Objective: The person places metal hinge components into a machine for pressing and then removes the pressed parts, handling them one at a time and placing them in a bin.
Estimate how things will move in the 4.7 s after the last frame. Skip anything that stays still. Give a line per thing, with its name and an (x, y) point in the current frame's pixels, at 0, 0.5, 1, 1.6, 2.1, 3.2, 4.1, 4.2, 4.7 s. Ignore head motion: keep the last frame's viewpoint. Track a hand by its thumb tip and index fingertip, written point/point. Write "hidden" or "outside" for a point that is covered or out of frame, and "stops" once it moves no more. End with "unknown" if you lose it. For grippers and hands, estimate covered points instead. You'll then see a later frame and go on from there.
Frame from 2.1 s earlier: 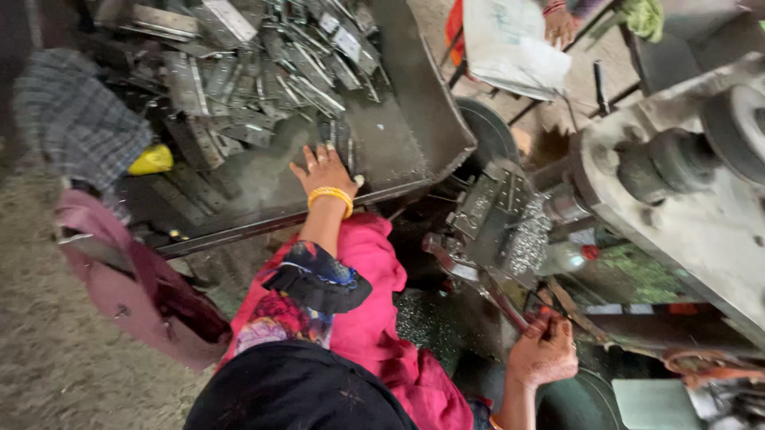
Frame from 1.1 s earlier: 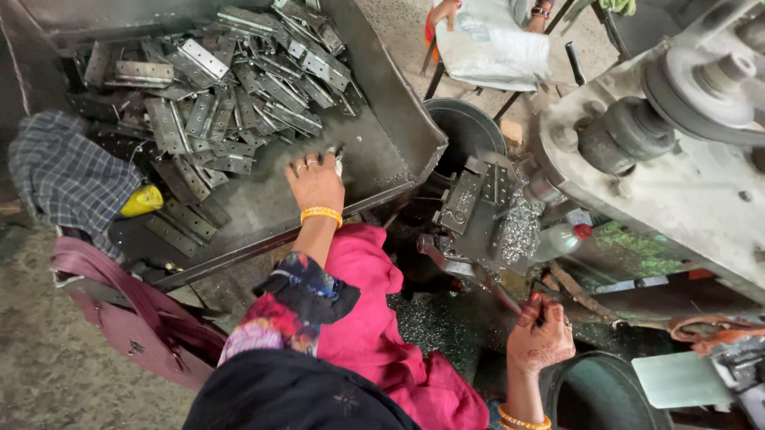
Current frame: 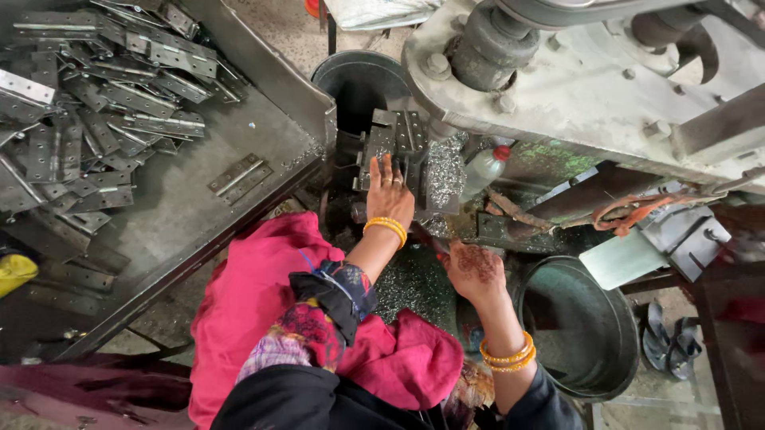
metal machine lever handle: (435, 245) (427, 275) (431, 266) (427, 261) (423, 268) (443, 239) (431, 239) (427, 236) (425, 275)
steel hinge with holes: (392, 165) (390, 162) (394, 153) (394, 149) (395, 143) (412, 191) (401, 170) (397, 164) (396, 163)
left hand: (403, 193)/(398, 178) (403, 193)/(399, 178) (402, 185)/(406, 161) (399, 182)/(398, 163) (401, 175)/(402, 152) (421, 241)/(411, 207) (413, 203)/(403, 180) (403, 203)/(397, 187) (409, 193)/(398, 171)
right hand: (441, 257)/(457, 252) (431, 292)/(444, 290) (433, 284)/(446, 282) (436, 292)/(446, 282) (427, 293)/(443, 283) (450, 238)/(468, 230) (441, 241)/(458, 241) (438, 246)/(456, 242) (428, 298)/(440, 294)

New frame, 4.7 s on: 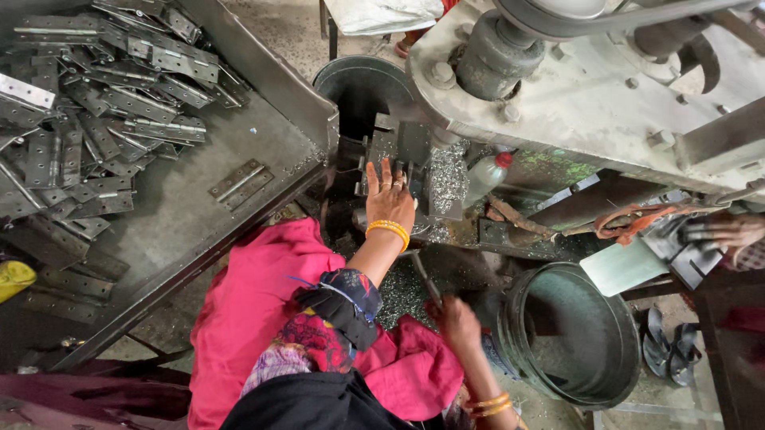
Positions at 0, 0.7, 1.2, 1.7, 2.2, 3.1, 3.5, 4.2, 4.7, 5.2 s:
metal machine lever handle: (428, 282) (430, 282) (428, 280) (424, 282) (429, 273) (425, 291) (436, 286) (440, 253) (444, 258) (449, 260)
steel hinge with holes: (400, 170) (404, 163) (399, 160) (398, 155) (405, 148) (403, 145) (347, 162) hidden hidden hidden
steel hinge with holes: (241, 184) (241, 184) (241, 184) (241, 184) (241, 184) (241, 184) (241, 184) (258, 180) stops
left hand: (413, 201)/(402, 177) (408, 197)/(405, 182) (400, 189)/(400, 170) (400, 187)/(399, 169) (403, 181)/(404, 164) (404, 177)/(402, 164) (358, 174)/(355, 176) (264, 177)/(252, 168) (275, 185)/(245, 171) (267, 184)/(247, 161)
right hand: (430, 305)/(443, 301) (427, 303)/(447, 304) (426, 298)/(444, 296) (424, 303)/(439, 301) (437, 297)/(452, 286) (418, 309)/(435, 314) (436, 307)/(447, 300) (465, 244)/(474, 247) (471, 251)/(481, 252) (471, 252)/(480, 254)

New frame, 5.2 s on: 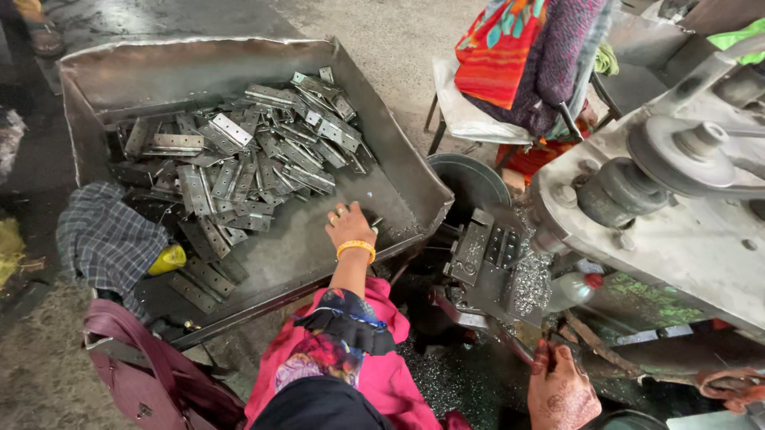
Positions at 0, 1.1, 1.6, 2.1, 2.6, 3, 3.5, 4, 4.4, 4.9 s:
metal machine lever handle: (516, 346) (516, 341) (512, 330) (493, 370) (490, 370) (490, 367) (482, 370) (483, 372) (521, 346) (532, 330)
steel hinge with holes: (365, 227) (427, 239) (477, 268) (493, 256) (498, 249) (495, 241) (496, 241) (499, 236) (503, 284) (523, 248)
left hand: (365, 231)/(355, 209) (419, 242)/(417, 219) (472, 292)/(478, 272) (497, 284)/(487, 260) (497, 275)/(491, 250) (485, 264)/(487, 246) (484, 263)/(487, 245) (488, 257)/(491, 240) (501, 312)/(487, 279) (524, 273)/(520, 269)
right hand: (543, 344)/(550, 349) (542, 341)/(552, 345) (531, 339)/(541, 339) (501, 393)/(503, 390) (485, 388)/(500, 398) (484, 384)/(499, 387) (477, 389)/(488, 394) (479, 392)/(491, 404) (529, 347)/(545, 348) (539, 330)/(553, 327)

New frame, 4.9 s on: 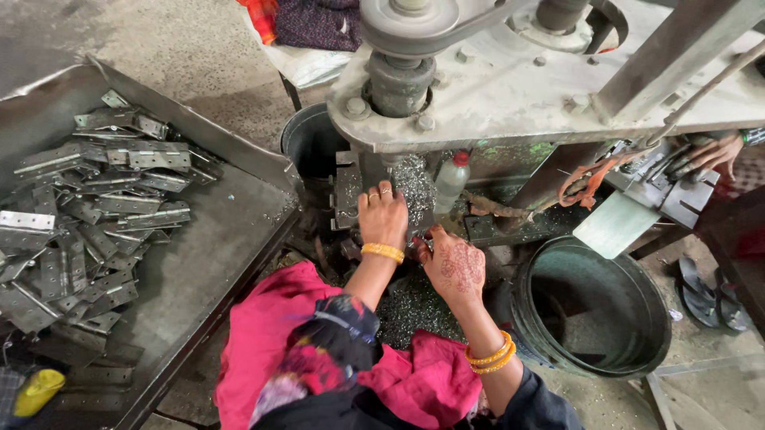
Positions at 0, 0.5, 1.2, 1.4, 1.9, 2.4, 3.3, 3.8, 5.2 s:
metal machine lever handle: (416, 248) (408, 248) (423, 290) (423, 286) (425, 288) (423, 295) (437, 299) (416, 256) (400, 257)
steel hinge with holes: (378, 179) (372, 204) (368, 194) (370, 194) (368, 189) (358, 184) (371, 179) (256, 196) hidden
left hand: (397, 199)/(393, 197) (376, 229)/(371, 216) (377, 210)/(366, 193) (385, 218)/(369, 203) (380, 214)/(370, 201) (369, 210)/(365, 194) (380, 204)/(379, 186) (272, 202)/(275, 204) (285, 212)/(282, 211)
right hand: (420, 246)/(433, 235) (419, 246)/(431, 235) (428, 305)/(444, 307) (427, 297)/(443, 303) (426, 305)/(446, 308) (420, 312)/(445, 317) (433, 317)/(454, 320) (434, 248)/(445, 250) (333, 309)/(319, 284)

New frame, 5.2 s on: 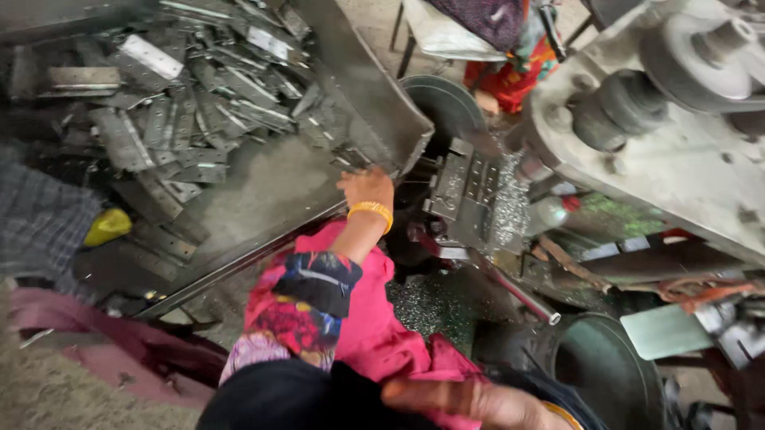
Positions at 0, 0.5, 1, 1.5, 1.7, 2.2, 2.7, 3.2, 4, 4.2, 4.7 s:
metal machine lever handle: (516, 290) (516, 290) (496, 295) (495, 290) (495, 291) (482, 279) (482, 279) (485, 281) (496, 289) (495, 286) (488, 283)
steel hinge with holes: (355, 160) (350, 161) (350, 160) (355, 163) (356, 164) (365, 161) (359, 167) (357, 162) (368, 147) (359, 168) (357, 167)
left hand: (375, 178)/(369, 175) (371, 180)/(364, 164) (371, 180)/(365, 166) (378, 181)/(373, 169) (376, 182)/(371, 169) (384, 180)/(378, 164) (377, 182)/(372, 168) (378, 175)/(371, 161) (370, 170)/(372, 147) (376, 180)/(373, 166) (375, 184)/(372, 164)
right hand: (456, 326)/(454, 294) (555, 289)/(571, 260) (536, 302)/(537, 291) (536, 290)/(532, 291) (538, 294)/(532, 292) (514, 242)/(534, 236) (545, 247)/(554, 253) (508, 285)/(525, 281) (522, 294)/(532, 299) (518, 288)/(527, 292) (514, 289)/(523, 292)

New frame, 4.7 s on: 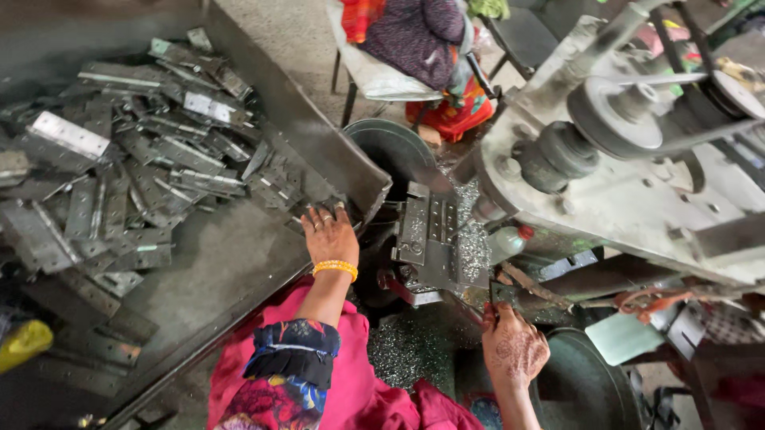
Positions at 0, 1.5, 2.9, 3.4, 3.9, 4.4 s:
metal machine lever handle: (467, 311) (505, 336) stops
pinch of small brown bits: hidden hidden (408, 151) (396, 185) (400, 218) (363, 312)
left hand: (340, 223)/(334, 203) (355, 233)/(341, 215) (360, 233)/(348, 215) (359, 234)/(345, 216) (350, 225)/(336, 196) (325, 256)/(368, 243)
right hand: (491, 309)/(500, 311) (439, 124)/(425, 109) (426, 127)/(418, 108) (418, 163)/(404, 136) (434, 189)/(407, 160) (445, 282)/(369, 246)

